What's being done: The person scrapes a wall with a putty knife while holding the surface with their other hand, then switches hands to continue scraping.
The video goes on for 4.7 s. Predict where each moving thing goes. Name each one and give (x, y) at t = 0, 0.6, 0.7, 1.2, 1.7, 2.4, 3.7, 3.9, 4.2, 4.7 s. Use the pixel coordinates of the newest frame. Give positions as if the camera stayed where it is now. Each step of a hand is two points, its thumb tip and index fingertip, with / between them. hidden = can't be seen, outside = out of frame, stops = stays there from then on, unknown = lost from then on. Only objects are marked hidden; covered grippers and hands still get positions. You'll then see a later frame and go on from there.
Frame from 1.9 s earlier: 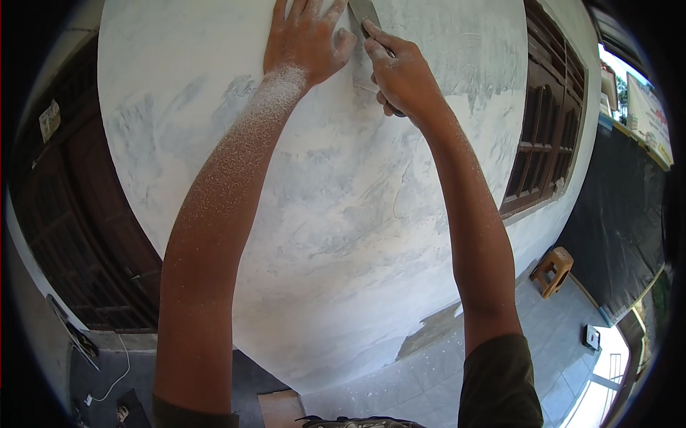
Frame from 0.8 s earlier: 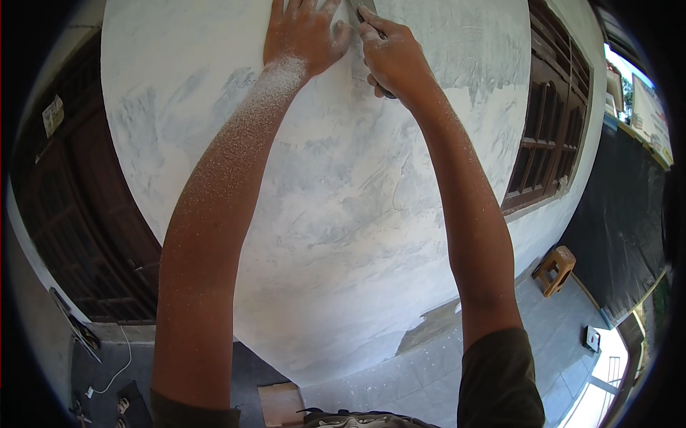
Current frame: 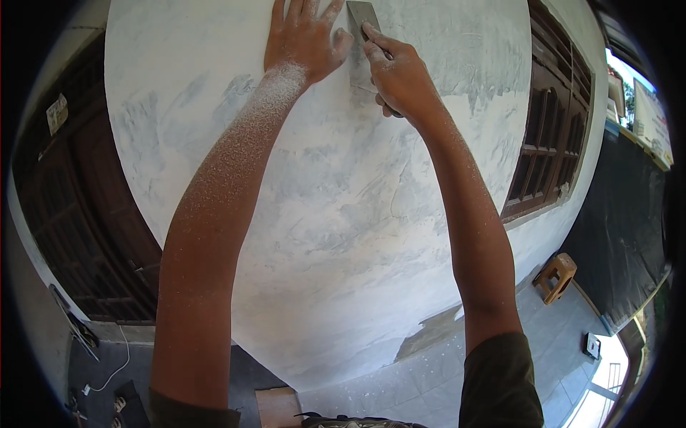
metal putty knife with black handle: (372, 33) (371, 34) (372, 31) (370, 25) (367, 29) (368, 22) (367, 18) (368, 27) (369, 31) (369, 21)
right hand: (369, 51)/(365, 37) (367, 45)/(365, 28) (367, 45)/(366, 28) (367, 38)/(365, 23) (363, 43)/(363, 27) (364, 40)/(363, 24) (364, 35)/(364, 19) (364, 40)/(365, 24) (364, 42)/(364, 25) (366, 37)/(367, 22)

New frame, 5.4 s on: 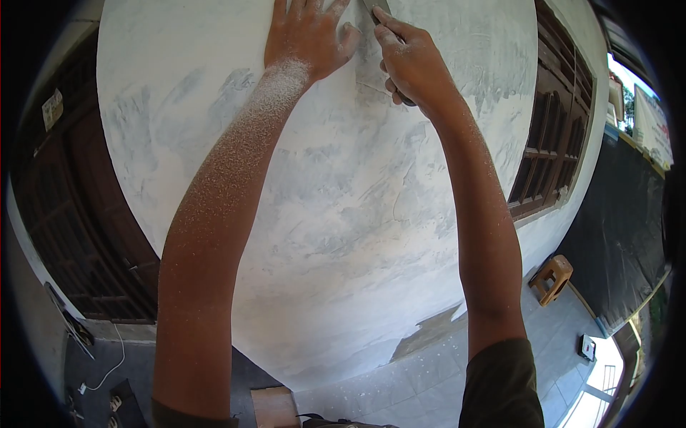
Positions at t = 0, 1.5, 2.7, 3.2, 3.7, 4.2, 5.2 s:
metal putty knife with black handle: (382, 17) (377, 33) (376, 25) (375, 23) (374, 23) (375, 20) (372, 12)
right hand: (382, 33)/(380, 16) (374, 47)/(373, 33) (374, 41)/(371, 26) (372, 44)/(370, 27) (370, 39)/(369, 21) (372, 39)/(368, 24) (369, 27)/(367, 12)

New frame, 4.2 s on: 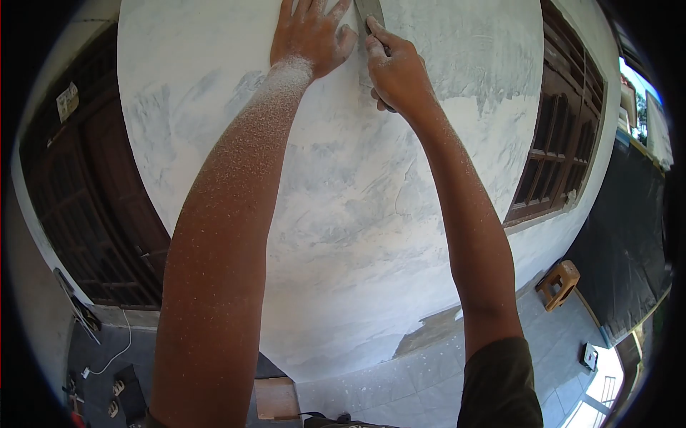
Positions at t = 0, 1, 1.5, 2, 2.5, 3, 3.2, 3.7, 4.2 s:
metal putty knife with black handle: (375, 26) (372, 18) (374, 29) (375, 25) (367, 20) (346, 16) (354, 17) (359, 17) (365, 22)
left hand: (344, 28)/outside (348, 30)/outside (349, 28)/outside (345, 30)/outside (363, 97)/(335, 49) (398, 68)/(357, 39) (392, 67)/(353, 39) (371, 51)/(347, 25) (373, 50)/(351, 27)
right hand: (371, 45)/(369, 29) (368, 33)/(368, 17) (369, 43)/(371, 27) (368, 40)/(369, 24) (361, 33)/(358, 17) (322, 29)/(313, 20) (339, 25)/(326, 21) (406, 38)/(410, 8) unknown

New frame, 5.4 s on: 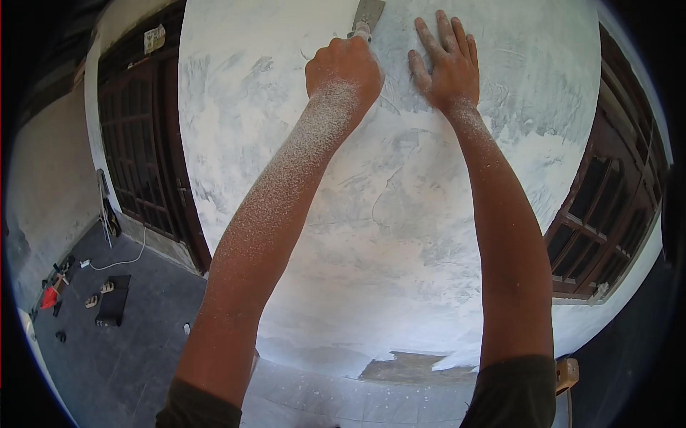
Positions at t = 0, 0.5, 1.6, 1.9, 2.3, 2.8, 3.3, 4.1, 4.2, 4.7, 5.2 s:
metal putty knife with black handle: (363, 27) (367, 14) (365, 15) (365, 15) (367, 20) (367, 21) (367, 12) (366, 19) (366, 10) (370, 14) (374, 27)
left hand: (363, 54)/(354, 42) (368, 46)/(361, 29) (366, 48)/(359, 30) (366, 48)/(356, 40) (367, 52)/(357, 45) (368, 48)/(361, 26) (367, 43)/(359, 20) (367, 49)/(357, 36) (367, 44)/(357, 31) (370, 47)/(361, 30) (375, 55)/(367, 33)

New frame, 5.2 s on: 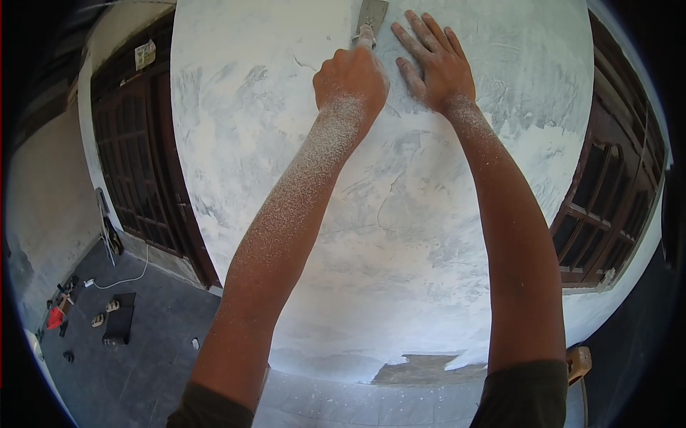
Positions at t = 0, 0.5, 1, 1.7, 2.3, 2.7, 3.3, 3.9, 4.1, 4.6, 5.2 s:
metal putty knife with black handle: (368, 29) (361, 18) (358, 40) (359, 11) (359, 20) (362, 24) (359, 10) (357, 8) (360, 21) (361, 32) (356, 7)
left hand: (371, 58)/(361, 35) (366, 53)/(356, 27) (362, 69)/(352, 42) (363, 40)/(352, 16) (363, 55)/(353, 30) (366, 60)/(355, 34) (365, 41)/(352, 20) (360, 37)/(351, 11) (364, 47)/(354, 21) (364, 60)/(355, 35) (359, 38)/(349, 13)

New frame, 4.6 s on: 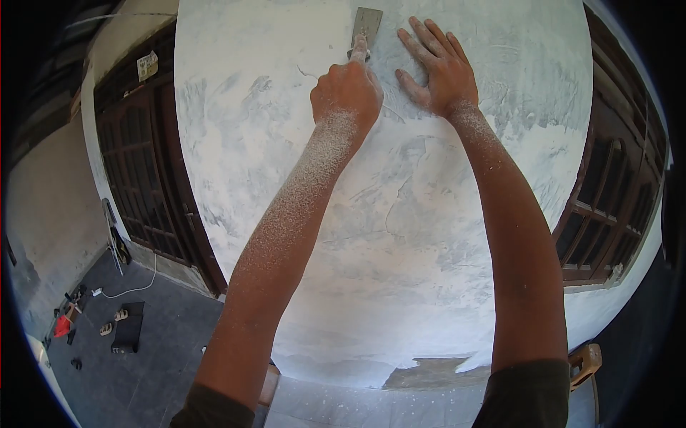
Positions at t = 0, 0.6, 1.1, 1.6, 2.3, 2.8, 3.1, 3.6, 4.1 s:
metal putty knife with black handle: (362, 40) (356, 14) (366, 34) (366, 10) (364, 25) (361, 15) (361, 31) (360, 4) (368, 25)
left hand: (366, 68)/(356, 43) (361, 45)/(350, 21) (370, 62)/(359, 36) (372, 44)/(361, 19) (366, 58)/(355, 31) (367, 50)/(356, 23) (364, 63)/(353, 33) (360, 30)/(347, 10) (371, 54)/(355, 26)

